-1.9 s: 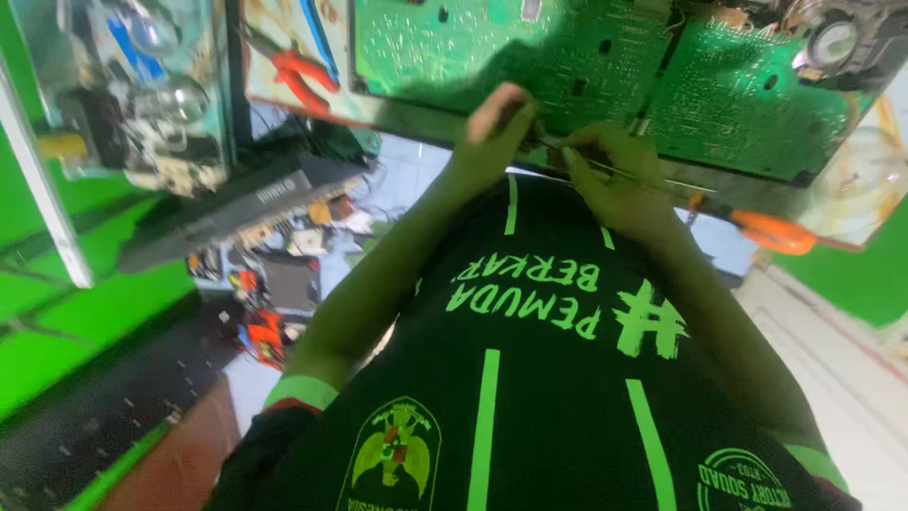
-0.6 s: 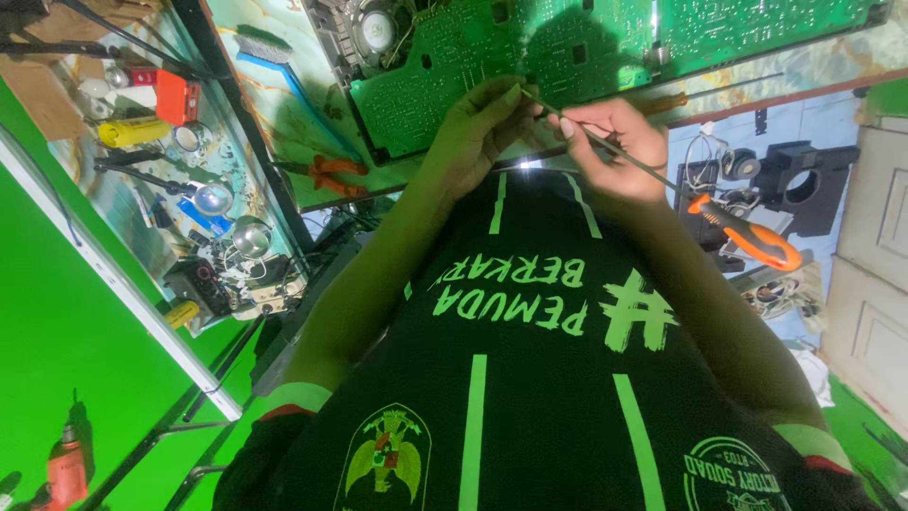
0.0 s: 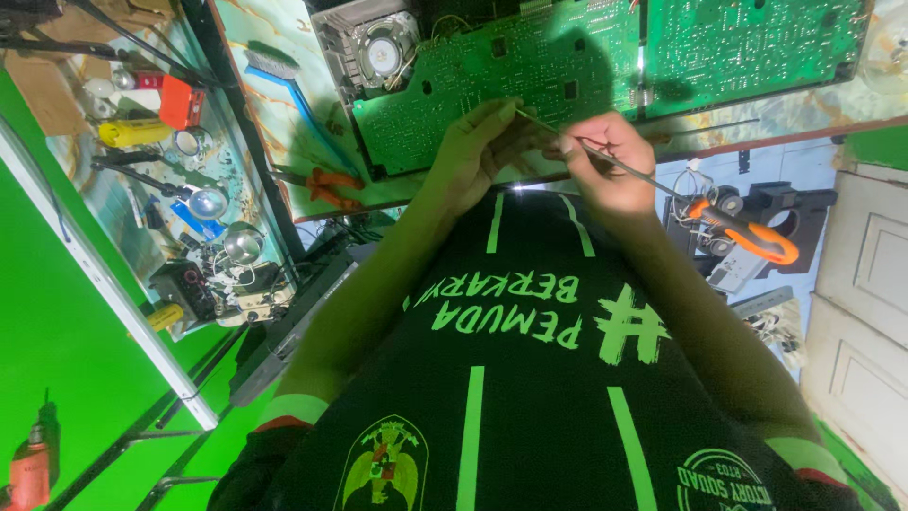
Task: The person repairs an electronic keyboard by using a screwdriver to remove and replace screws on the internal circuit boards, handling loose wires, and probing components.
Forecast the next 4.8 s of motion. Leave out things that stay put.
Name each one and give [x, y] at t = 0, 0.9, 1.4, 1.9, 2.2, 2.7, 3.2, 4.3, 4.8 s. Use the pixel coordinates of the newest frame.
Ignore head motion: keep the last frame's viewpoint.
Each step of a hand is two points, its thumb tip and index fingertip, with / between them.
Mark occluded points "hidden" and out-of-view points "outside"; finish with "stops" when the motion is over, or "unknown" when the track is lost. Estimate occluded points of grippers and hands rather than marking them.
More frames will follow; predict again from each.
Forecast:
long screwdriver with orange and black handle: [702, 210] [706, 197] [707, 189] [707, 189] [707, 188] [706, 179] [686, 182] [670, 188] [662, 178]
left hand: [503, 114]/[520, 107] [501, 108]/[520, 103] [507, 108]/[518, 94] [506, 101]/[519, 91] [497, 98]/[519, 88] [462, 103]/[475, 94] [518, 127]/[523, 84] [527, 134]/[538, 119] [525, 137]/[535, 119]
right hand: [566, 145]/[571, 140] [563, 135]/[568, 123] [561, 127]/[564, 118] [564, 125]/[565, 116] [564, 125]/[567, 115] [570, 122]/[571, 113] [574, 135]/[576, 127] stops

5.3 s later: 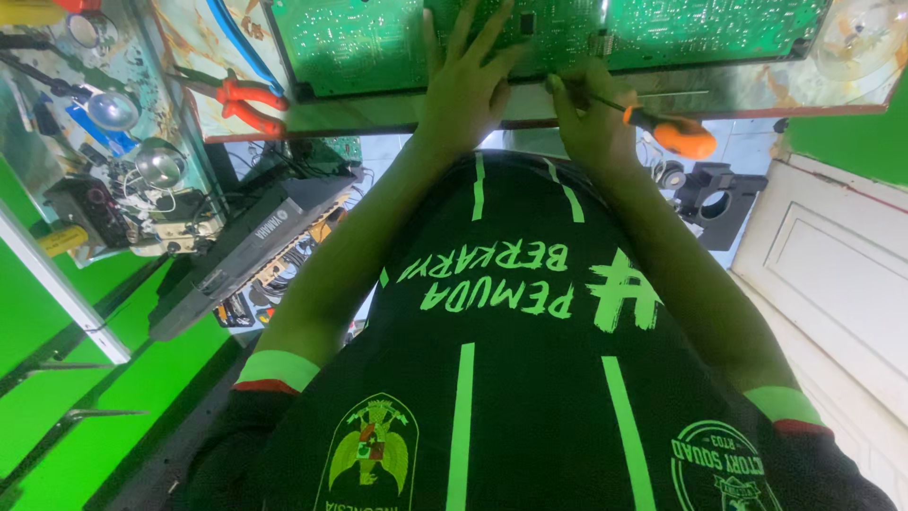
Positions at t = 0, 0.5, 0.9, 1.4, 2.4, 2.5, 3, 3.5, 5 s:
long screwdriver with orange and black handle: [638, 118] [628, 143] [572, 190] [524, 124] [541, 96] [529, 111] [513, 79] [533, 51] [575, 30]
left hand: [503, 79]/[527, 49] [527, 65]/[549, 34] [560, 178]/[588, 145] [517, 117]/[539, 86] [547, 115]/[557, 62] [539, 112]/[557, 69] [519, 79]/[537, 52] [511, 67]/[526, 39] [576, 51]/[588, 4]
right hand: [553, 85]/[562, 84] [558, 84]/[564, 79] [546, 114]/[544, 97] [553, 76]/[546, 44] [535, 117]/[529, 75] [545, 125]/[523, 87] [532, 108]/[507, 71] [547, 82]/[527, 45] [574, 34]/[574, 6]

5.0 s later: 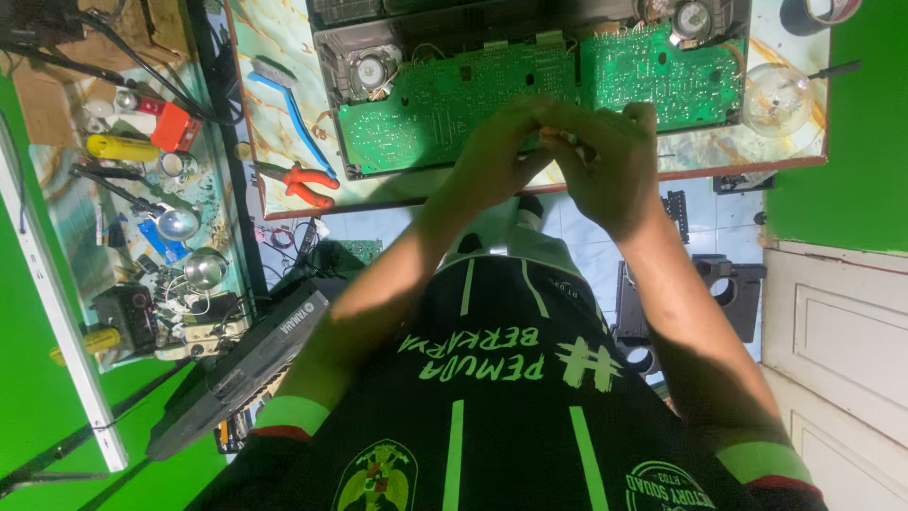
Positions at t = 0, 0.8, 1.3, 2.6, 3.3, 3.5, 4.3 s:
long screwdriver with orange and black handle: [550, 135] [540, 138] [563, 125] [561, 126] [554, 139] [549, 137] [531, 99]
left hand: [554, 150]/[559, 118] [554, 147]/[559, 114] [558, 137]/[570, 103] [554, 142]/[561, 113] [539, 149]/[551, 127] [545, 147]/[555, 127] [537, 127]/[533, 117]
right hand: [549, 137]/[547, 120] [551, 139]/[545, 131] [571, 131]/[568, 117] [563, 135]/[565, 121] [539, 140]/[542, 129] [560, 147]/[547, 127] [598, 163]/[594, 155]

